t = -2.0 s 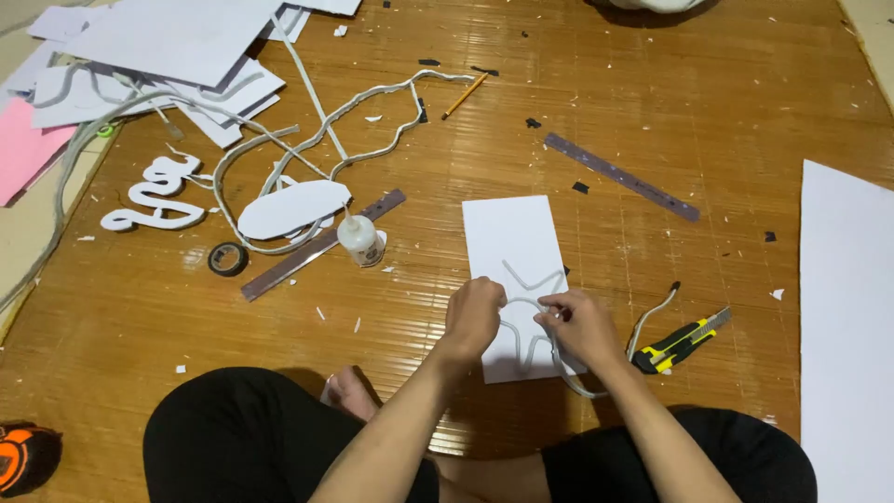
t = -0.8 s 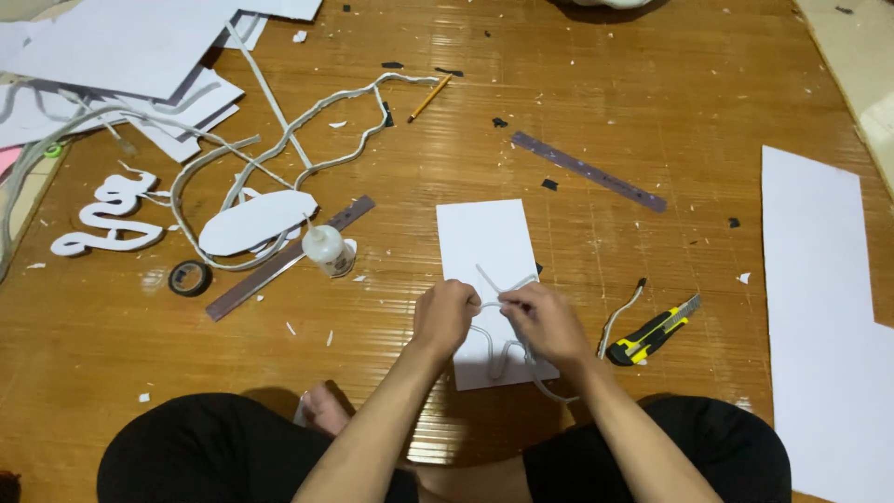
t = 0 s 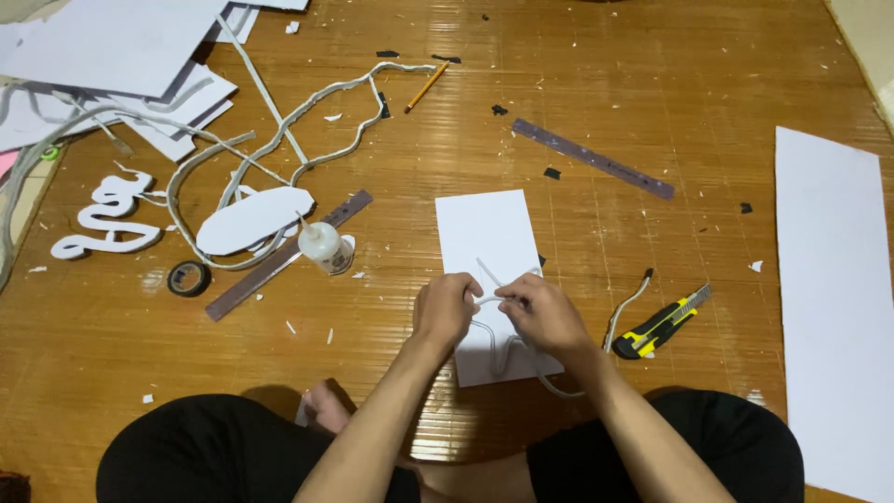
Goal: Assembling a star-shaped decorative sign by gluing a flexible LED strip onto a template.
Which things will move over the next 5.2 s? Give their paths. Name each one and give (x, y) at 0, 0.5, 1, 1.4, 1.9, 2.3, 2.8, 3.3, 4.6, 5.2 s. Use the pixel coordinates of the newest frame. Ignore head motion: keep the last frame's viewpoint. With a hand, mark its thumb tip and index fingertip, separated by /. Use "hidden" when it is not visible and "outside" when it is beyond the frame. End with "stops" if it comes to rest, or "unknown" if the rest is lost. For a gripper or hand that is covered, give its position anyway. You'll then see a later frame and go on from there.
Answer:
flexible white LED strip, bent into a star: (501, 299) (502, 299) (504, 298) (504, 298) (507, 302) (512, 299) (514, 301) (514, 302) (519, 318) (520, 321)
left hand: (472, 307)/(478, 300) (470, 315)/(476, 299) (471, 316)/(476, 299) (472, 314)/(475, 294) (495, 276)/(495, 265) (497, 290)/(492, 266) (507, 298)/(500, 264) (507, 303)/(502, 267) (518, 307)/(519, 282) (520, 309)/(520, 294)
right hand: (506, 312)/(500, 296) (509, 310)/(500, 300) (511, 306)/(501, 298) (512, 308)/(502, 298) (509, 303)/(501, 292) (523, 304)/(512, 283) (526, 299)/(516, 284) (527, 298)/(519, 295) (536, 288)/(522, 285) (528, 295)/(516, 291)

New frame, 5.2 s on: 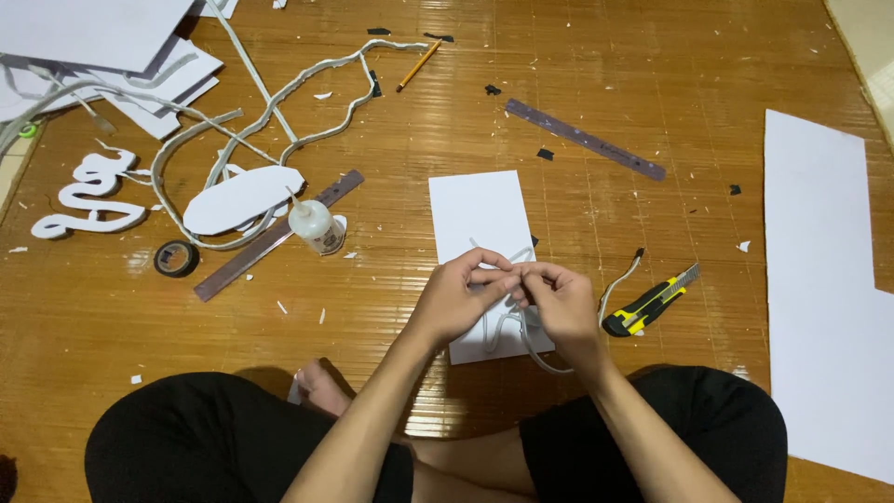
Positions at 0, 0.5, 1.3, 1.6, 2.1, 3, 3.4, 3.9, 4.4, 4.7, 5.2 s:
left hand: (513, 287)/(513, 274) (471, 275)/(472, 258) (452, 296)/(459, 293) (467, 301)/(465, 287) (466, 300)/(460, 300) (516, 311)/(489, 268) (465, 278)/(473, 278) (464, 285)/(468, 293) (482, 321)/(469, 295) (489, 315)/(472, 295) (480, 303)/(471, 293)
right hand: (520, 275)/(508, 271) (533, 275)/(520, 273) (517, 306)/(524, 298) (513, 309)/(520, 302) (516, 310)/(521, 303) (518, 308)/(522, 300) (519, 320)/(529, 313) (527, 318)/(536, 318) (531, 318)/(536, 313) (529, 320)/(533, 311) (533, 329)/(536, 312)

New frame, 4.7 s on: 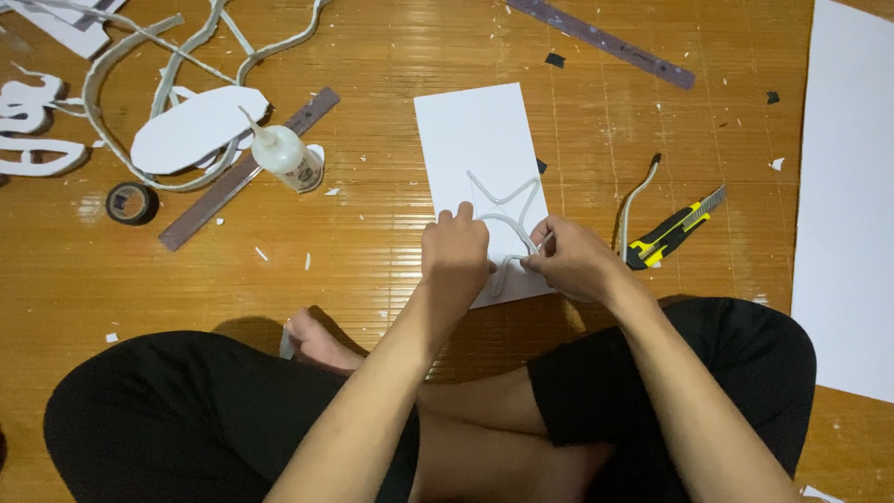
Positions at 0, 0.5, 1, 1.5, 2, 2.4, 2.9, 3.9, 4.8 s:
left hand: (487, 258)/(469, 238) (478, 246)/(468, 236) (467, 230)/(473, 231) (469, 235)/(471, 239) (474, 232)/(471, 230) (482, 231)/(475, 227) (482, 230)/(476, 226) (521, 257)/(503, 240) (525, 256)/(508, 236)
right hand: (532, 263)/(536, 253) (535, 272)/(539, 254) (534, 273)/(538, 260) (535, 270)/(536, 263) (536, 260)/(535, 265) (542, 256)/(534, 262) (542, 256)/(534, 265) (547, 252)/(538, 261) (541, 258)/(532, 259)

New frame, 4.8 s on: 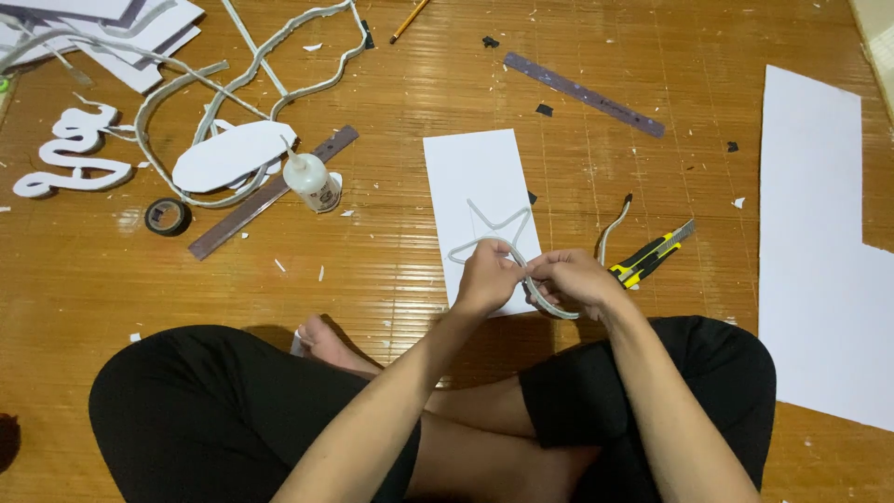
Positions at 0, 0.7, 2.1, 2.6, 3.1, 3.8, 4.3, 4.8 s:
white rectangular template board: (483, 224) (483, 224) (483, 224) (483, 224) (491, 251) (502, 252) stops
flexible white LED strip, bent into a star: (520, 261) (520, 263) (521, 262) (524, 262) (547, 258) (576, 243) (560, 240) (563, 238)
small translucent glue bottle: (310, 182) (310, 182) (310, 182) (310, 182) (310, 182) (325, 185) (423, 226) (453, 260)
left hand: (522, 273)/(506, 255) (511, 271)/(503, 253) (515, 270)/(507, 255) (379, 281)/(381, 279) (344, 260)/(315, 273) (350, 201)/(307, 169) (431, 251)/(414, 207) (445, 281)/(453, 234)
right hand: (537, 274)/(529, 276) (534, 274)/(527, 276) (536, 274)/(528, 273) (534, 283)/(532, 283) (562, 269)/(551, 268) (608, 268)/(598, 251) (544, 281)/(538, 273) (554, 273)/(542, 269)

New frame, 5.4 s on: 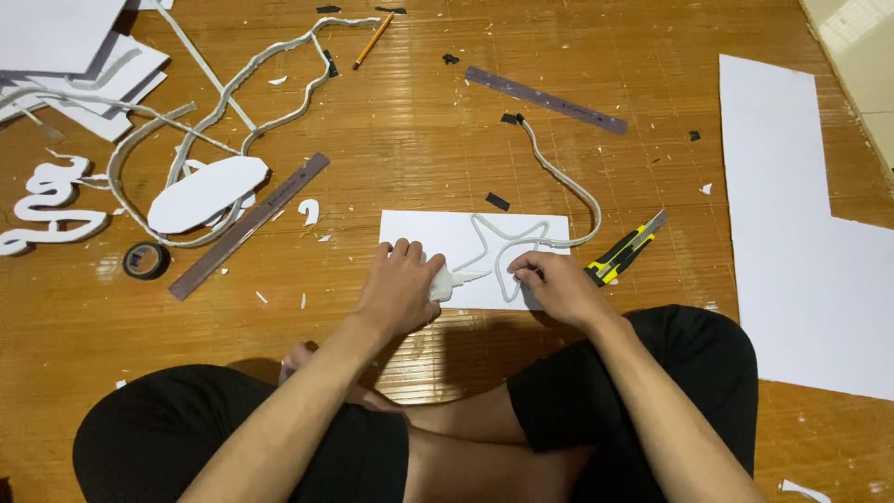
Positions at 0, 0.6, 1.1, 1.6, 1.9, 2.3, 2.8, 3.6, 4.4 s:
small translucent glue bottle: (440, 282) (443, 282) (443, 282) (437, 283) (428, 282) (415, 276) (320, 227) (297, 232) (297, 232)
left hand: (431, 303)/(437, 263) (435, 300)/(441, 261) (435, 301)/(440, 260) (430, 301)/(433, 262) (426, 300)/(425, 262) (414, 298)/(414, 254) (345, 245)/(310, 210) (395, 256)/(349, 231) (503, 243)/(501, 247)
right hand: (524, 275)/(511, 275) (525, 275)/(514, 275) (524, 276)/(514, 276) (525, 275)/(515, 276) (525, 274)/(515, 275) (528, 275)/(517, 276) (530, 272)/(531, 262) (536, 255)/(534, 257) (513, 285)/(509, 278)

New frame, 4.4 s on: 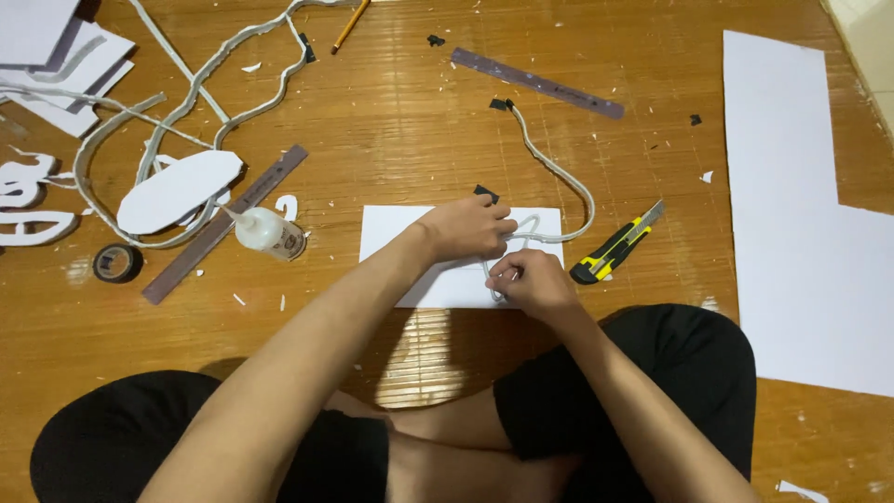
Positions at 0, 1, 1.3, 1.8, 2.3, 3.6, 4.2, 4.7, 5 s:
flexible white LED strip, bent into a star: (520, 236) (511, 245) (509, 240) (465, 258) stops
left hand: (488, 242)/(486, 245) (491, 249)/(493, 253) (495, 244)/(490, 243) (462, 226)/(458, 231) (437, 253)/(453, 246) (442, 271)/(441, 267) (448, 268)/(446, 270) (447, 270)/(443, 271) (442, 263)/(441, 266)
right hand: (497, 287)/(494, 279) (485, 303)/(483, 293) (481, 301)/(478, 292) (485, 296)/(481, 289) (492, 298)/(487, 284) (487, 266)/(477, 269) (487, 258)/(481, 261) stops

